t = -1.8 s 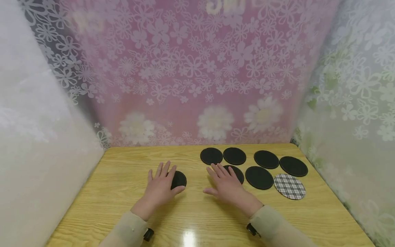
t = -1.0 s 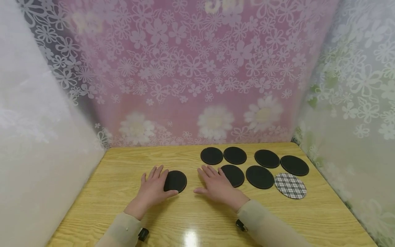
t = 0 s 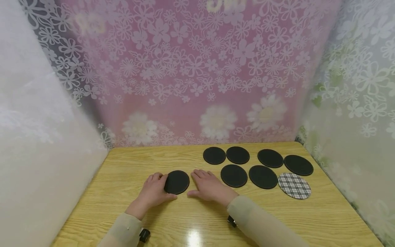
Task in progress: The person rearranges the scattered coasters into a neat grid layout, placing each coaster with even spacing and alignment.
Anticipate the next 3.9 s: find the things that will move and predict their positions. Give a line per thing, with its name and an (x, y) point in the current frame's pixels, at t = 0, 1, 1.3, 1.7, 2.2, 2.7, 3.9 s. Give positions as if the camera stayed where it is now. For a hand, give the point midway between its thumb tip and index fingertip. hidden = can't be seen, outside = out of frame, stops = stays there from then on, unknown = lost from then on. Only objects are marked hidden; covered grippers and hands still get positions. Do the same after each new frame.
black round coaster: (177, 182) (177, 183) (177, 182) (178, 182) (181, 181) (183, 180) (185, 180)

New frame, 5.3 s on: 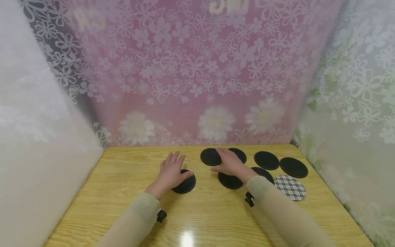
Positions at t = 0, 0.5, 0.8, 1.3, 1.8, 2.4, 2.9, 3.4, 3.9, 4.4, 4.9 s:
black round coaster: (211, 157) (211, 157) (211, 157) (212, 157) (210, 157) (210, 158) (210, 156) (206, 154) (197, 154) (189, 157) (183, 159)
left hand: (193, 164) (202, 159) (207, 159) (208, 158) (209, 160) (208, 161) (208, 159) (204, 156) (196, 156) (187, 159) (182, 160)
right hand: (218, 158) (220, 158) (221, 159) (222, 158) (222, 159) (221, 161) (221, 159) (217, 156) (209, 156) (201, 158) (196, 160)

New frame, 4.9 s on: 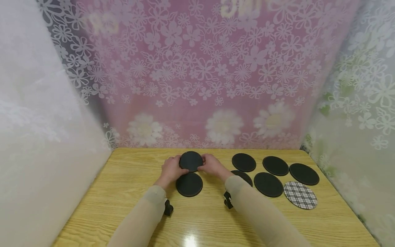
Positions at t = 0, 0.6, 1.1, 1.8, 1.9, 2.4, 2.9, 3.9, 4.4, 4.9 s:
left hand: (189, 163) (188, 165) (188, 164) (188, 164) (188, 164) (187, 164) (188, 162) (208, 168) (228, 177) (234, 180)
right hand: (203, 163) (202, 164) (202, 164) (202, 164) (202, 164) (202, 164) (207, 162) (237, 172) (248, 181) (248, 183)

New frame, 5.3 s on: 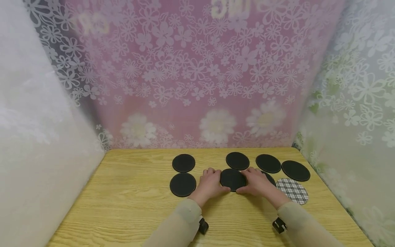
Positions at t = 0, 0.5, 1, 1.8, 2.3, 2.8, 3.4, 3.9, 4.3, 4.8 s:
black round coaster: (233, 180) (234, 180) (233, 180) (230, 177) (218, 177) (210, 178) (209, 179) stops
left hand: (230, 180) (230, 181) (229, 181) (226, 178) (214, 177) (208, 178) (206, 180) stops
right hand: (242, 181) (243, 181) (243, 181) (240, 178) (229, 177) (221, 178) stops

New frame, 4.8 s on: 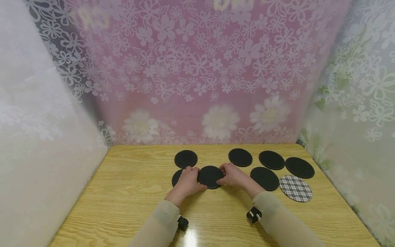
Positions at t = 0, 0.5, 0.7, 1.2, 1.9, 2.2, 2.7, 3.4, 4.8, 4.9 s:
left hand: (207, 180) (211, 170) (212, 168) (220, 162) (226, 158) (228, 157) (228, 157) (232, 160) (235, 166) (235, 166)
right hand: (222, 175) (227, 169) (231, 166) (240, 162) (247, 159) (248, 158) (248, 157) (247, 162) (249, 165) (249, 165)

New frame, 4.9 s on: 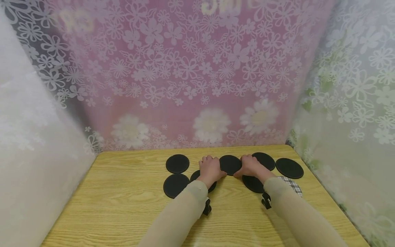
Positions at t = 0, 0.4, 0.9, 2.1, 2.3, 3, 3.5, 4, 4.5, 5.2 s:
black round coaster: (230, 165) (230, 164) (230, 163) (207, 156) (205, 156) (201, 159) stops
left hand: (227, 169) (227, 167) (227, 164) (205, 157) (202, 157) (198, 159) stops
right hand: (241, 168) (241, 166) (241, 165) (218, 157) (215, 157) (211, 159) (211, 159) (210, 160) stops

